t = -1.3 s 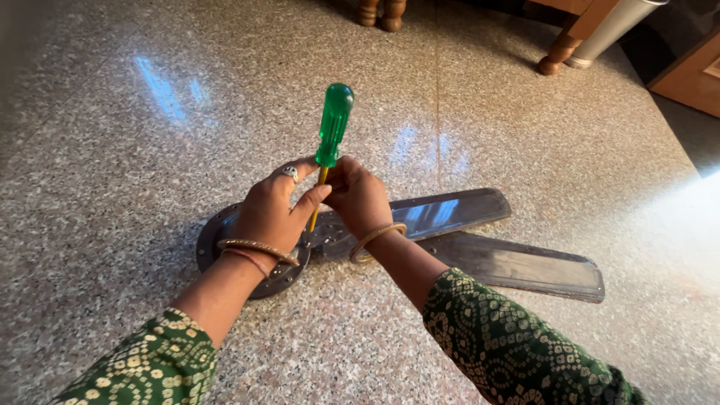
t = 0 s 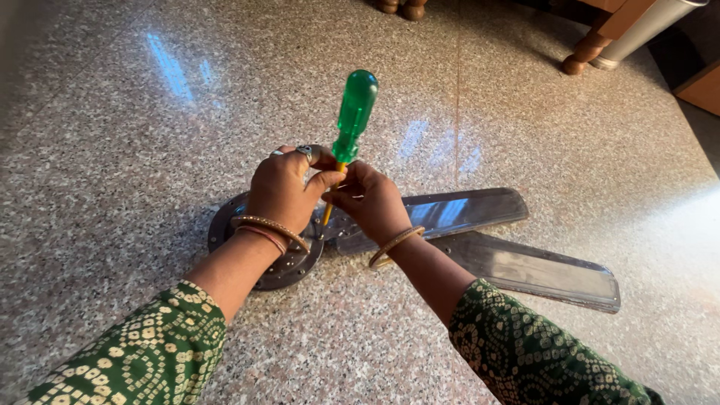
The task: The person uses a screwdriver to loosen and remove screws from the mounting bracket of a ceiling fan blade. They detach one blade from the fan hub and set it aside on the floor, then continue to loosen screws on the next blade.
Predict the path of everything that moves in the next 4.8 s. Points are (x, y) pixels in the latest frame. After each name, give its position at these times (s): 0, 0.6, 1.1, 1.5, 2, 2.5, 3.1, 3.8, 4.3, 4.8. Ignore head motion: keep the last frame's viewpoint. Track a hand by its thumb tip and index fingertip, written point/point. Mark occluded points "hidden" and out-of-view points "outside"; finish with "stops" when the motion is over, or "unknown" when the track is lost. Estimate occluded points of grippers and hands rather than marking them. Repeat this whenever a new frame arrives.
green-handled screwdriver with yellow shaft: (345, 150) (339, 150) (336, 151) (330, 144) (322, 139) (298, 135) (279, 135) (266, 143) stops
small metal screw: (322, 237) (322, 237) (322, 237) (323, 236) (323, 240) (326, 236) (337, 231) hidden hidden hidden
left hand: (341, 175)/(335, 164) (338, 171)/(336, 162) (340, 176)/(327, 166) (337, 169)/(325, 159) (334, 163)/(322, 153) (316, 161)/(303, 151) (301, 160)/(290, 152) (293, 167)/(282, 162) stops
right hand: (329, 195)/(336, 182) (324, 210)/(329, 186) (350, 250)/(324, 236) (344, 266)/(324, 244) (339, 256)/(319, 242) (342, 250)/(322, 236) (349, 249)/(333, 232) (340, 236)/(340, 234) (333, 241)/(336, 233) (342, 242)/(341, 241)

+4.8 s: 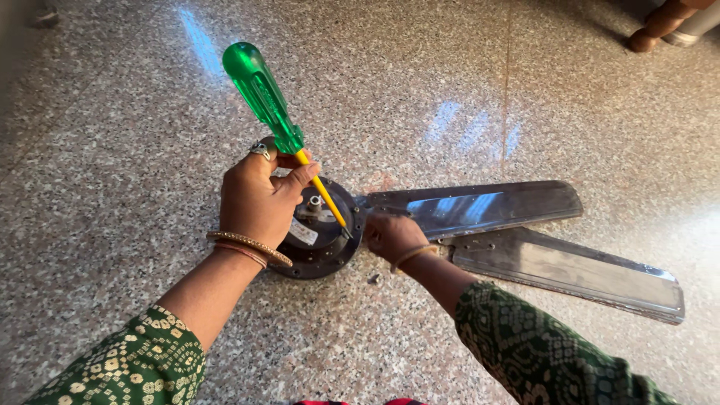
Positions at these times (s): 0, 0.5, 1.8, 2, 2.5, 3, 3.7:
green-handled screwdriver with yellow shaft: (290, 139) (296, 146) (331, 169) (346, 177) (357, 183) stops
small metal screw: (374, 279) (371, 276) hidden hidden (441, 264) (451, 270) (466, 283)
left hand: (318, 165)/(305, 160) (321, 172)/(312, 167) (354, 195)/(345, 192) (369, 203)/(359, 198) (376, 209)/(368, 204) stops
right hand: (370, 236)/(368, 234) (377, 277)/(365, 269) (455, 251)/(455, 248) (458, 270)/(462, 270) (440, 274)/(438, 261) (444, 271)/(445, 268) (466, 285)/(461, 278)

